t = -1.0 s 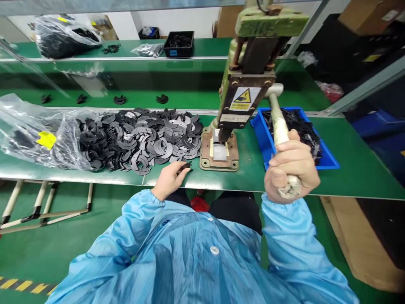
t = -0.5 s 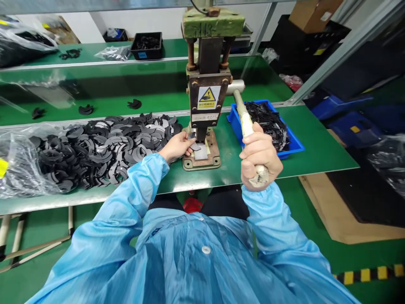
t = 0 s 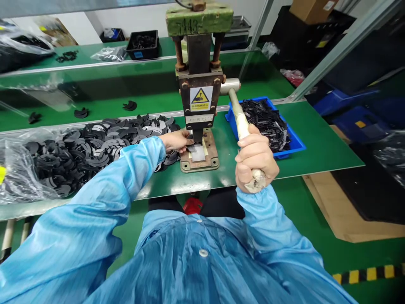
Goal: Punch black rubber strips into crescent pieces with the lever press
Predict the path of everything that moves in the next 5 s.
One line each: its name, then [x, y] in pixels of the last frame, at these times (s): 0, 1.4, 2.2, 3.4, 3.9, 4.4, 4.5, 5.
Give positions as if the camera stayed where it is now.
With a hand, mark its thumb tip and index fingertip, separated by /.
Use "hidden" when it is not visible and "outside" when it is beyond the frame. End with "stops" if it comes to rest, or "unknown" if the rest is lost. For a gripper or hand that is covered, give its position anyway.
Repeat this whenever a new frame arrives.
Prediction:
tape-wrapped press lever: [242, 125] [237, 123] [238, 124] [285, 87] [314, 41] stops
black rubber crescent piece: [190, 141] [140, 194] [188, 139] [190, 146] [173, 164] [186, 166] [187, 167] [190, 176]
left hand: [195, 144]/[192, 142] [135, 200]/[141, 194] [188, 141]/[184, 143] [191, 141]/[186, 143] [178, 161]/[171, 164] [186, 172]/[176, 180] [188, 171]/[176, 181] [191, 172]/[184, 175]
right hand: [238, 165]/[240, 167] [234, 171]/[245, 164] [234, 164]/[240, 166] [277, 107]/[298, 54] [194, 166]/[195, 152] [188, 177]/[188, 174] [189, 179]/[188, 175] [198, 179]/[194, 174]

